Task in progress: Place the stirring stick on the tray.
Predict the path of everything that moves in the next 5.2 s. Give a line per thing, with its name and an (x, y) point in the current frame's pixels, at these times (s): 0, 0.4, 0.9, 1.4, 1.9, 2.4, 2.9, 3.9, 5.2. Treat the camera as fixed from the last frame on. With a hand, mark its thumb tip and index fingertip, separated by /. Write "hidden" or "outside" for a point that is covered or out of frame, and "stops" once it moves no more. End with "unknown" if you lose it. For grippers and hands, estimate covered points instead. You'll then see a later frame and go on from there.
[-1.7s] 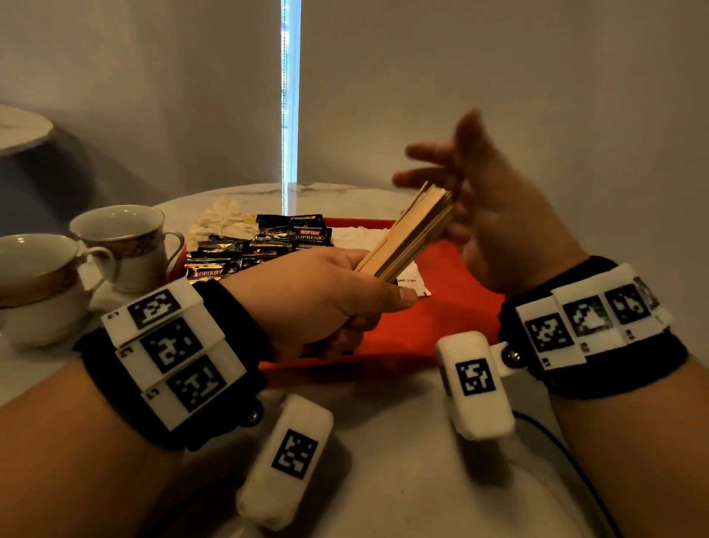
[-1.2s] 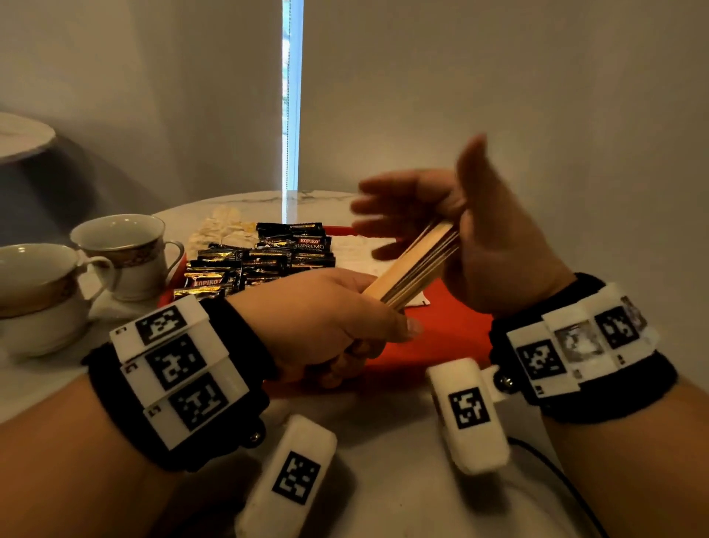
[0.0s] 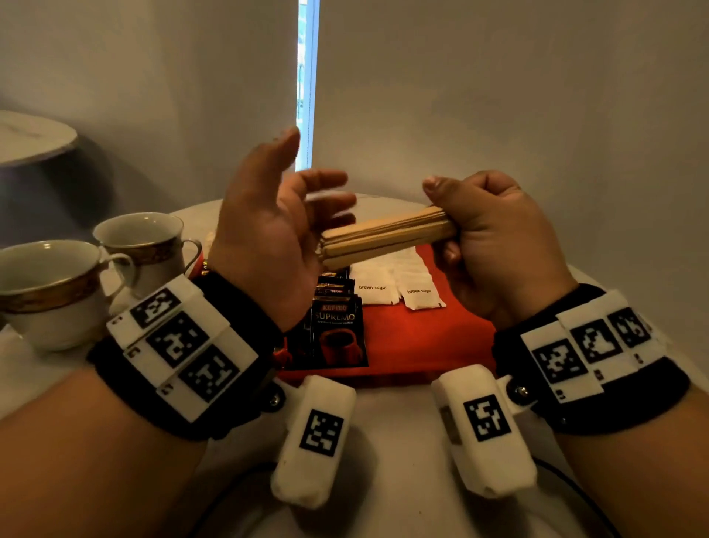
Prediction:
bundle of wooden stirring sticks: (408, 230) (394, 235) hidden hidden (360, 132) (410, 237) (392, 246) (426, 253) (426, 253)
left hand: (314, 145)/(357, 192) (298, 139)/(343, 167) (424, 242)/(420, 285) (393, 211)/(417, 251) (360, 200)/(381, 243) (324, 192)/(353, 231) (324, 192)/(351, 233) (317, 187)/(341, 230) (322, 191)/(345, 237)
right hand: (429, 179)/(464, 198) (406, 185)/(436, 208) (417, 195)/(444, 209) (392, 199)/(363, 211) (457, 173)/(448, 188) (436, 254)/(458, 252) (422, 258)/(448, 250) (514, 297)/(539, 298) (535, 310)/(550, 304)

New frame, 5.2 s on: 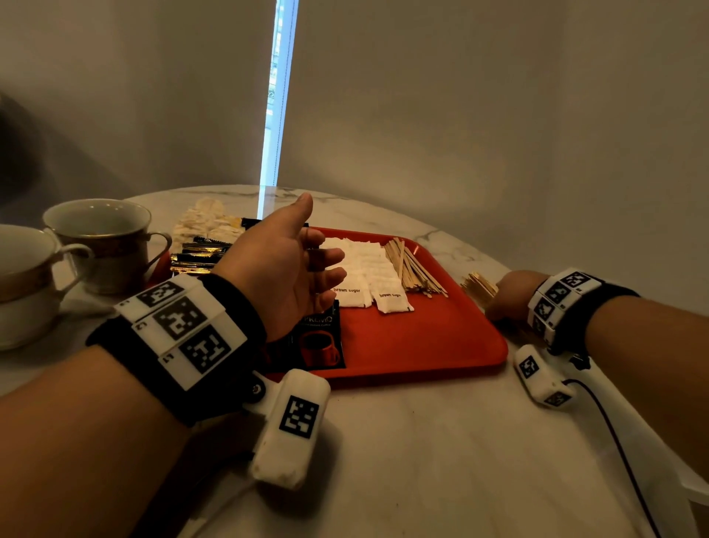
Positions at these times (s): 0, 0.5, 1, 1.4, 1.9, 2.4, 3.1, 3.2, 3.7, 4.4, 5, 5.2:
bundle of wooden stirring sticks: (498, 305) (522, 272) (368, 289) (347, 251) (350, 258) (299, 233) (320, 256) (327, 264) (305, 246) (310, 255) (340, 252) (349, 257)
left hand: (308, 194)/(329, 240) (310, 192)/(329, 238) (390, 247)/(391, 240) (349, 200)/(357, 211) (357, 196)/(346, 214) (291, 167)/(286, 187) (329, 181)/(324, 214) (338, 192)/(331, 215) (305, 181)/(303, 202) (314, 182)/(312, 210) (367, 217)/(345, 211) (375, 218)/(364, 224)
right hand: (489, 315)/(503, 310) (483, 268)/(495, 270) (329, 304)/(309, 275) (333, 305)/(321, 289) (336, 322)/(349, 321) (378, 287)/(358, 297) (359, 254)/(368, 237) (359, 252)/(369, 236) (360, 239)/(344, 247) (323, 287)/(324, 267) (335, 320)/(341, 312) (341, 331)/(367, 334)

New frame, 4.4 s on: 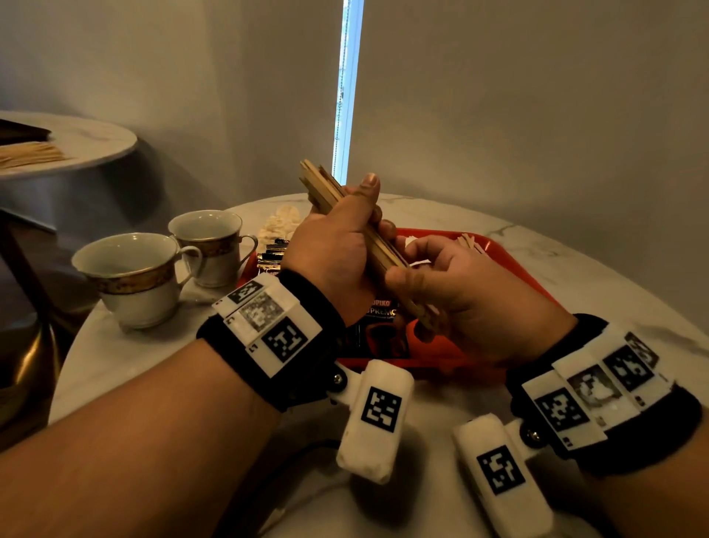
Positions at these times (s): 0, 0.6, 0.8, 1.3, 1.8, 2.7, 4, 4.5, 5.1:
bundle of wooden stirring sticks: (371, 242) (389, 232) (393, 233) (371, 219) (368, 212) (466, 327) (392, 228) (397, 231) (380, 220)
left hand: (377, 180)/(375, 207) (428, 209)/(407, 204) (435, 209)/(425, 216) (387, 170)/(386, 191) (405, 181)/(396, 198) (513, 290)/(508, 308) (408, 175)/(422, 204) (426, 191)/(421, 200) (418, 188)/(429, 218)
right hand: (385, 276)/(388, 260) (398, 310)/(404, 302) (404, 319)/(430, 322) (483, 189)/(386, 244) (457, 195)/(369, 241) (496, 169)/(454, 200) (467, 218)/(422, 271) (421, 292)/(412, 286) (435, 266)/(410, 284)

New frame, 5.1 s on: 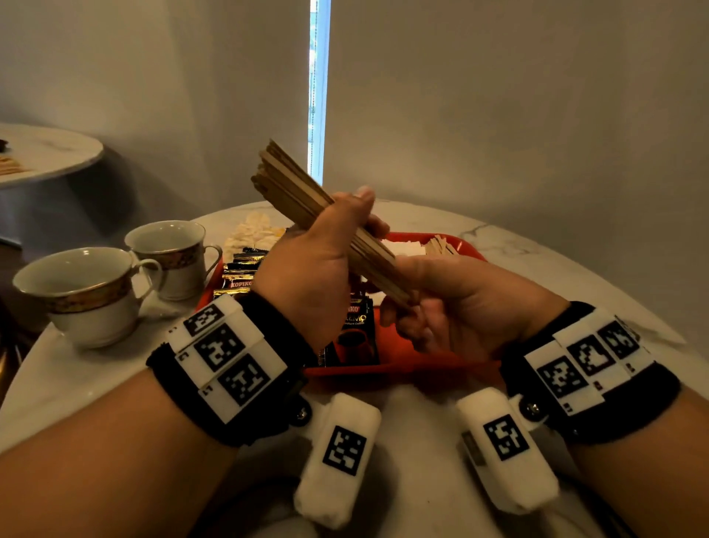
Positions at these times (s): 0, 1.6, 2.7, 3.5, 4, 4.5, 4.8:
bundle of wooden stirring sticks: (336, 227) (357, 233) (415, 354) (412, 367) (405, 370) (383, 286) (354, 247)
left hand: (373, 194)/(384, 224) (397, 203)/(410, 244) (466, 315)/(453, 329) (468, 331)/(458, 346) (463, 332)/(454, 336) (425, 234)/(426, 259) (360, 180)/(364, 210)
right hand: (390, 272)/(372, 290) (381, 305)/(361, 274) (466, 182)/(396, 205) unknown

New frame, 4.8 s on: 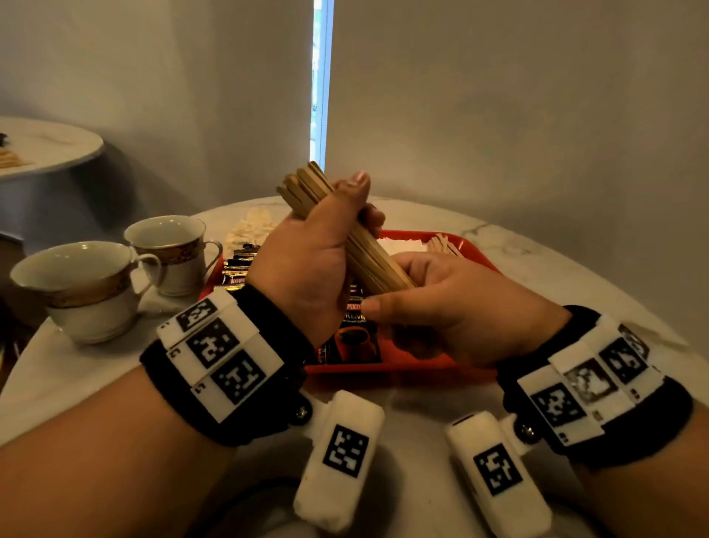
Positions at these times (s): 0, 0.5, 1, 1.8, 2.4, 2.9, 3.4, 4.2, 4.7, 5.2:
bundle of wooden stirring sticks: (357, 244) (362, 235) (336, 218) (351, 233) (362, 256) (410, 330) (423, 369) (406, 360) (406, 359) (391, 342)
left hand: (363, 176)/(367, 207) (399, 223)/(393, 215) (362, 172)/(368, 198) (389, 191)/(394, 216) (402, 209)/(392, 233) (445, 290)/(441, 297) (469, 341)/(459, 355) (453, 330)/(442, 341) (446, 324)/(441, 330) (440, 304)/(430, 313)
right hand: (369, 307)/(367, 300) (381, 322)/(377, 310) (456, 186)/(369, 247) (414, 214)/(378, 229) (361, 331)/(356, 336) (507, 154)/(432, 210) (477, 201)/(381, 243) (471, 211)/(371, 237) (461, 208)/(363, 247) (431, 357)/(420, 348)

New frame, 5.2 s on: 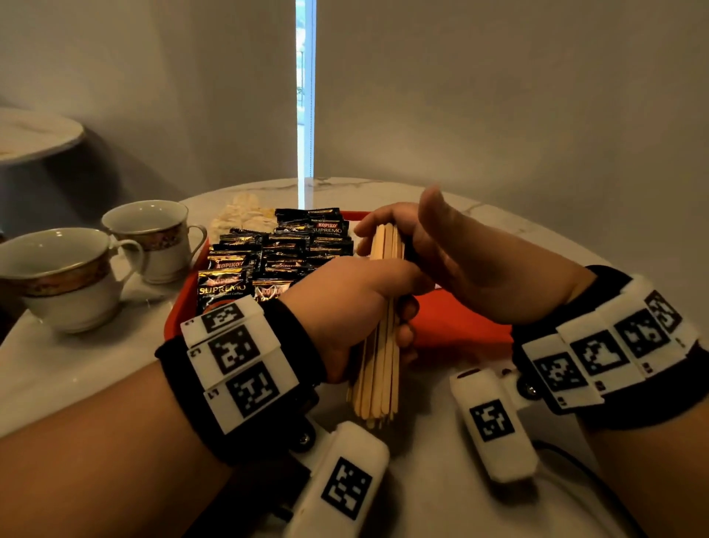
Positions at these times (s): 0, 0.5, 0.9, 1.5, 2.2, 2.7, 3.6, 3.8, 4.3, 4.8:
bundle of wooden stirring sticks: (380, 322) (328, 204) (332, 199) (365, 263) (388, 322) (377, 330) (323, 199) (341, 218) (370, 262) (351, 267)
left hand: (430, 282)/(419, 291) (347, 152)/(343, 170) (368, 158)/(356, 171) (400, 232)/(389, 235) (455, 323)/(432, 326) (446, 331)/(423, 336) (367, 159)/(352, 179) (374, 163)/(373, 197) (404, 204)/(398, 221) (322, 143)/(329, 188)
right hand: (422, 336)/(412, 328) (412, 179)/(317, 234) (408, 185)/(313, 236) (465, 126)/(405, 169) (429, 151)/(360, 200) (432, 189)/(344, 219) (394, 185)/(331, 227) (355, 248)/(334, 250) (347, 293)/(330, 283) (315, 276)/(316, 283)

